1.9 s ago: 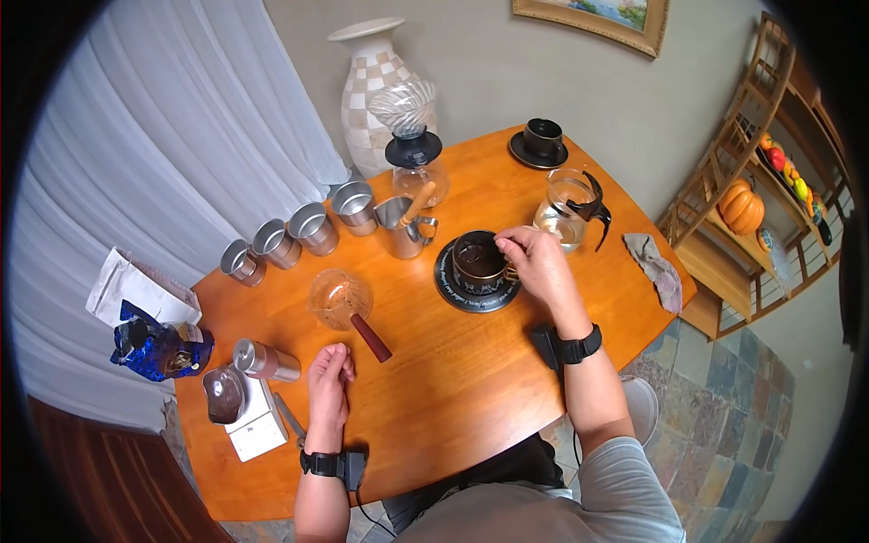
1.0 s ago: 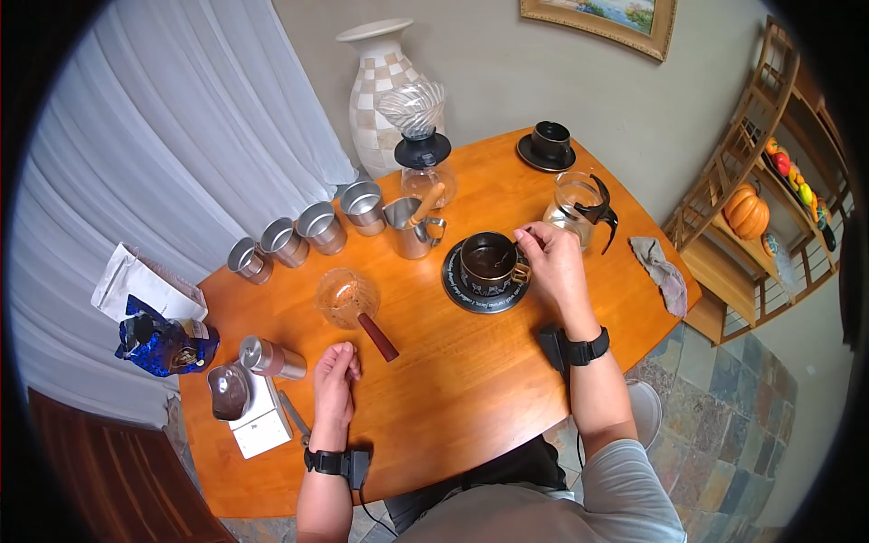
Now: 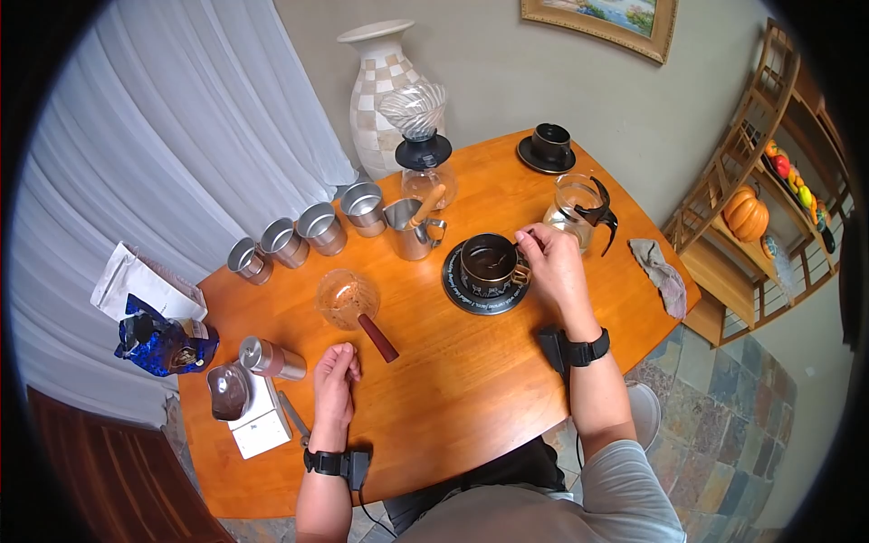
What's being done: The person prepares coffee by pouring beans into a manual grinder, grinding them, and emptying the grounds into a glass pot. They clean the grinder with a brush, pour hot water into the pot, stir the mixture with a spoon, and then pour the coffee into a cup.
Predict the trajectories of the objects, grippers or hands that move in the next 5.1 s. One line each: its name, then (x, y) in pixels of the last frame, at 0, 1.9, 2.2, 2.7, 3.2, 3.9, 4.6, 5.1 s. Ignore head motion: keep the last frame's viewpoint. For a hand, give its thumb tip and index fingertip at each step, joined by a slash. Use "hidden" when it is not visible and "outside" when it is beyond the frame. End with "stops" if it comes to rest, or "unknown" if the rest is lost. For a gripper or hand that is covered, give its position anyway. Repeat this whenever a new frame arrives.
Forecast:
right hand: (519, 236)/(523, 237) (511, 242)/(513, 242) (519, 238)/(523, 238) (508, 250)/(507, 249) (521, 236)/(525, 236) (512, 243)/(517, 243) (515, 240)/(518, 239) (517, 237)/(521, 240)

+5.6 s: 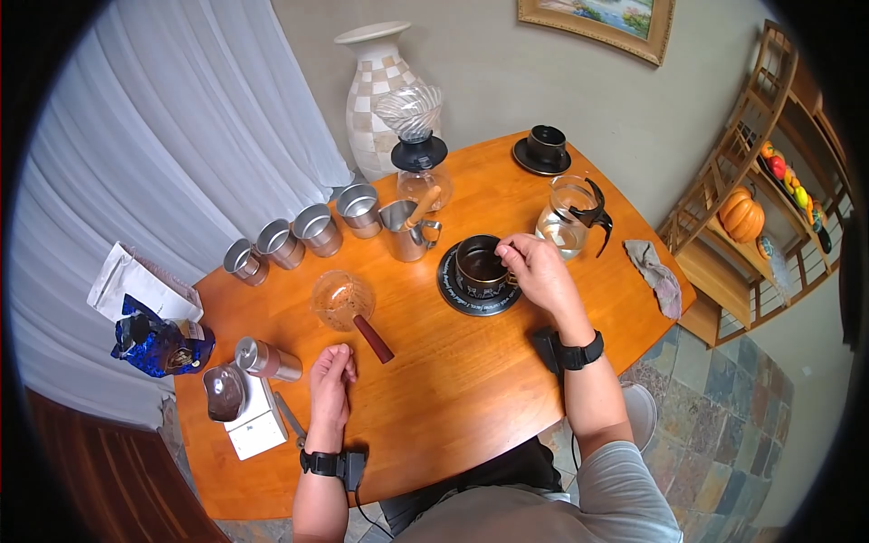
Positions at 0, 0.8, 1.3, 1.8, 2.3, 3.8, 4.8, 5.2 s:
right hand: (502, 252)/(505, 252) (501, 250)/(501, 250) (503, 245)/(506, 244) (509, 241)/(512, 248) (503, 242)/(506, 249) (512, 240)/(513, 243) stops

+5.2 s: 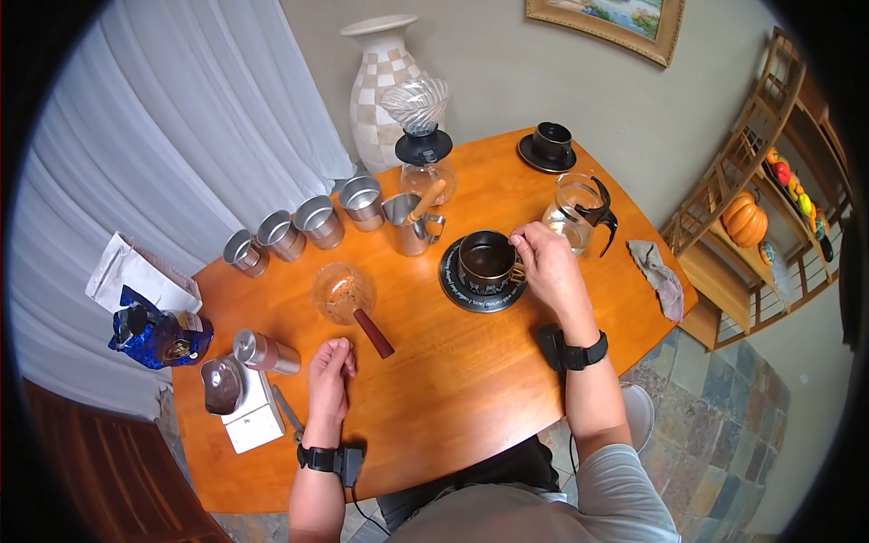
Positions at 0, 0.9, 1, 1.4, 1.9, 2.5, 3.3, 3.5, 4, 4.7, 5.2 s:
small black spoon: (502, 250) (496, 251) (497, 252) (502, 250) (509, 244) (518, 236) (505, 245) (507, 245) (502, 255) (499, 255) (507, 252)
left hand: (343, 341)/(350, 347) (342, 340)/(350, 347) (343, 341)/(350, 348) (340, 340)/(350, 350) (319, 468)/(363, 455) (437, 530)/(440, 515) (411, 462)/(407, 451) (388, 420)/(387, 404) (301, 349)/(308, 363) (322, 342)/(328, 351) (327, 344)/(333, 354)
right hand: (516, 238)/(518, 240) (510, 242)/(510, 242) (508, 242)/(509, 242) (514, 236)/(514, 239) (519, 228)/(518, 229) (525, 222)/(523, 219) (513, 229)/(514, 228) (515, 230)/(515, 229) (512, 240)/(514, 243) stops

